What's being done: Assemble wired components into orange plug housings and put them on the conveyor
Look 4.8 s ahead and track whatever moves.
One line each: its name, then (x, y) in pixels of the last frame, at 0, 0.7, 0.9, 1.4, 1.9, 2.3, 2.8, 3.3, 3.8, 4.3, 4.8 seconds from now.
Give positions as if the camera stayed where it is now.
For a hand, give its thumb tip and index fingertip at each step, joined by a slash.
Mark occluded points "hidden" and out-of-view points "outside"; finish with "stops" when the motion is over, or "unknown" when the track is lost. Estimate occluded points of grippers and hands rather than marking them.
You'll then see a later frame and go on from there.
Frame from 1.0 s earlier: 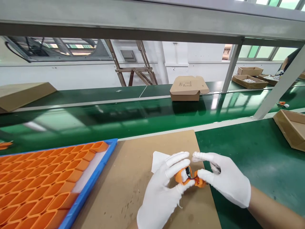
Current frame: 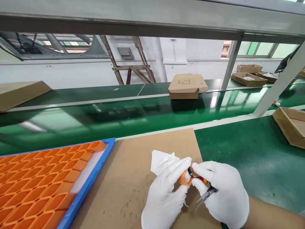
orange plug housing: (185, 177) (184, 181) (184, 178) (186, 178) (182, 170) (175, 166) (177, 169) (181, 171) (184, 176) (186, 177) (184, 174)
wired component with orange plug cap: (195, 177) (190, 175) (189, 174) (190, 174) (193, 168) (194, 167) (195, 169) (197, 172) (194, 176) stops
metal tweezers: (206, 196) (209, 216) (207, 196) (195, 209) (209, 188) (209, 176) (210, 182) (211, 189) (203, 195) (196, 200) (216, 167)
left hand: (180, 177)/(190, 163) (188, 179)/(190, 168) (186, 178)/(189, 165) (181, 182)/(190, 164) (183, 172)/(185, 158) (188, 165)/(187, 159) (181, 172)/(183, 156) (179, 174)/(184, 161) (178, 176)/(189, 165) (182, 177)/(193, 166) (189, 178)/(190, 162)
right hand: (198, 174)/(190, 170) (207, 179)/(188, 180) (198, 174)/(186, 176) (205, 174)/(195, 174) (209, 166)/(197, 165) (198, 170)/(193, 156) unknown

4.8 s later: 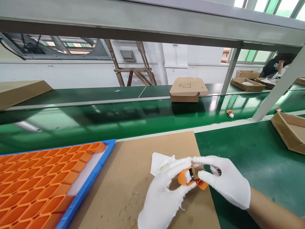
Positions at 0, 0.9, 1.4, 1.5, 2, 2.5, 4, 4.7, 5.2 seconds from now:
orange plug housing: (185, 177) (189, 191) (188, 182) (185, 174) (187, 176) (189, 175) (141, 179) (164, 184) (179, 187)
wired component with orange plug cap: (194, 178) (198, 187) (200, 187) (194, 178) (194, 190) (198, 176) hidden hidden (195, 172)
metal tweezers: (217, 170) (215, 171) (215, 172) (214, 172) (231, 169) (208, 180) hidden hidden (211, 176)
left hand: (190, 181)/(191, 165) (198, 196)/(198, 172) (193, 186)/(191, 172) (184, 177)/(188, 164) (194, 188)/(195, 167) (191, 186)/(188, 154) (143, 166)/(150, 170) unknown

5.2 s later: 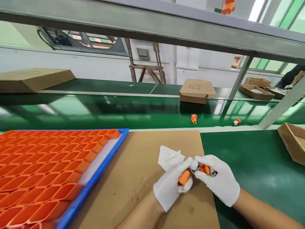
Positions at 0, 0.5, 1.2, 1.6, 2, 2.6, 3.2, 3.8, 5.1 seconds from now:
orange plug housing: (184, 177) (185, 184) (183, 164) (183, 162) (189, 170) (187, 169) (189, 174) (190, 173) (192, 177)
wired component with orange plug cap: (199, 167) (201, 173) (208, 163) (207, 165) (211, 165) (210, 166) (205, 174) (210, 170) (207, 176)
metal tweezers: (213, 173) (214, 180) (225, 173) (223, 175) (228, 177) (227, 178) (224, 187) (229, 185) (209, 204)
left hand: (192, 158)/(193, 169) (195, 163)/(194, 182) (188, 171)/(184, 148) (189, 166)/(187, 155) (184, 166)/(195, 160) (190, 174)/(192, 163) (190, 178)/(196, 165) (191, 176)/(192, 166) (194, 182)/(198, 169)
right hand: (198, 172)/(194, 161) (198, 179)/(192, 172) (208, 167)/(206, 158) (207, 170)/(205, 159) (210, 168)/(208, 161) (210, 171)/(209, 158) (209, 170)/(204, 180) (211, 174)/(211, 166) unknown

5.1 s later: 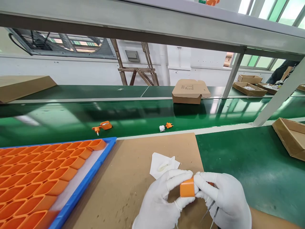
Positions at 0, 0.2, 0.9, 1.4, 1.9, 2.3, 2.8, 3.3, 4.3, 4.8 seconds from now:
orange plug housing: (187, 188) (189, 183) (190, 196) (189, 185) (191, 185) (188, 183) (188, 179) (189, 182) (180, 175) (184, 182)
wired component with orange plug cap: (204, 184) (204, 184) (202, 203) (200, 190) (205, 188) (201, 183) (204, 174) (205, 184) (201, 183) (199, 183)
metal tweezers: (207, 217) (205, 220) (217, 181) (212, 182) (215, 206) (216, 189) (221, 168) (222, 176) (216, 191) (212, 200)
left hand: (190, 192)/(194, 178) (191, 189)/(192, 174) (197, 204)/(198, 186) (188, 187)/(194, 176) (188, 187)/(194, 176) (187, 185)/(191, 172) (193, 187)/(197, 177) (197, 195)/(200, 187) (185, 184)/(185, 168) (186, 187)/(188, 173)

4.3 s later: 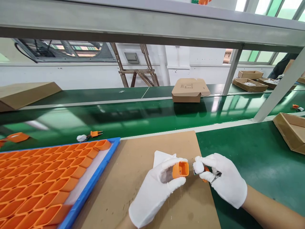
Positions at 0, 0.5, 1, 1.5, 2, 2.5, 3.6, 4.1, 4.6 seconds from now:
orange plug housing: (181, 170) (184, 176) (187, 179) (191, 178) (191, 182) (196, 186) (184, 175) (186, 176) (187, 176)
wired component with orange plug cap: (200, 177) (198, 176) (197, 179) (197, 177) (201, 187) (206, 192) (192, 182) (194, 182) (194, 181)
metal tweezers: (214, 183) (211, 192) (206, 197) (202, 207) (216, 173) (220, 176) (197, 170) (196, 167) (196, 170)
left hand: (185, 178)/(185, 164) (187, 181)/(188, 168) (189, 183)/(192, 171) (193, 183)/(194, 168) (193, 185)/(194, 172) (197, 189)/(200, 174) (183, 180)/(185, 166) (186, 182)/(188, 168) (187, 179)/(190, 167)

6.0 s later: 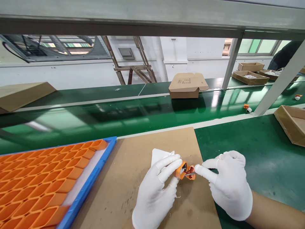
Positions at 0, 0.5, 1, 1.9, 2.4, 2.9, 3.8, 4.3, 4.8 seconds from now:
orange plug housing: (181, 170) (180, 170) (181, 170) (183, 172) (180, 170) (179, 167) (168, 156) (157, 115) (147, 119)
wired component with orange plug cap: (189, 172) (188, 170) (188, 171) (190, 173) (189, 169) (179, 155) (156, 148) (161, 115) (151, 117)
metal tweezers: (192, 174) (193, 170) (193, 171) (192, 174) (193, 170) (204, 158) (197, 155) (191, 136) (187, 122)
wired component with orange plug cap: (247, 108) (247, 108) (247, 108) (247, 108) (247, 108) (247, 108) (247, 108) (247, 108) (195, 114)
left hand: (171, 171)/(181, 162) (169, 171)/(180, 161) (170, 171)/(180, 162) (172, 172)/(183, 164) (169, 172)/(181, 162) (176, 160)/(180, 156) (167, 152)/(169, 151) (162, 115)/(158, 112) (150, 132)/(149, 127)
right hand: (208, 165)/(198, 170) (212, 165)/(199, 168) (214, 164)/(197, 166) (214, 170)/(197, 168) (211, 165)/(198, 166) (203, 159)/(197, 158) (196, 153)/(193, 160) unknown

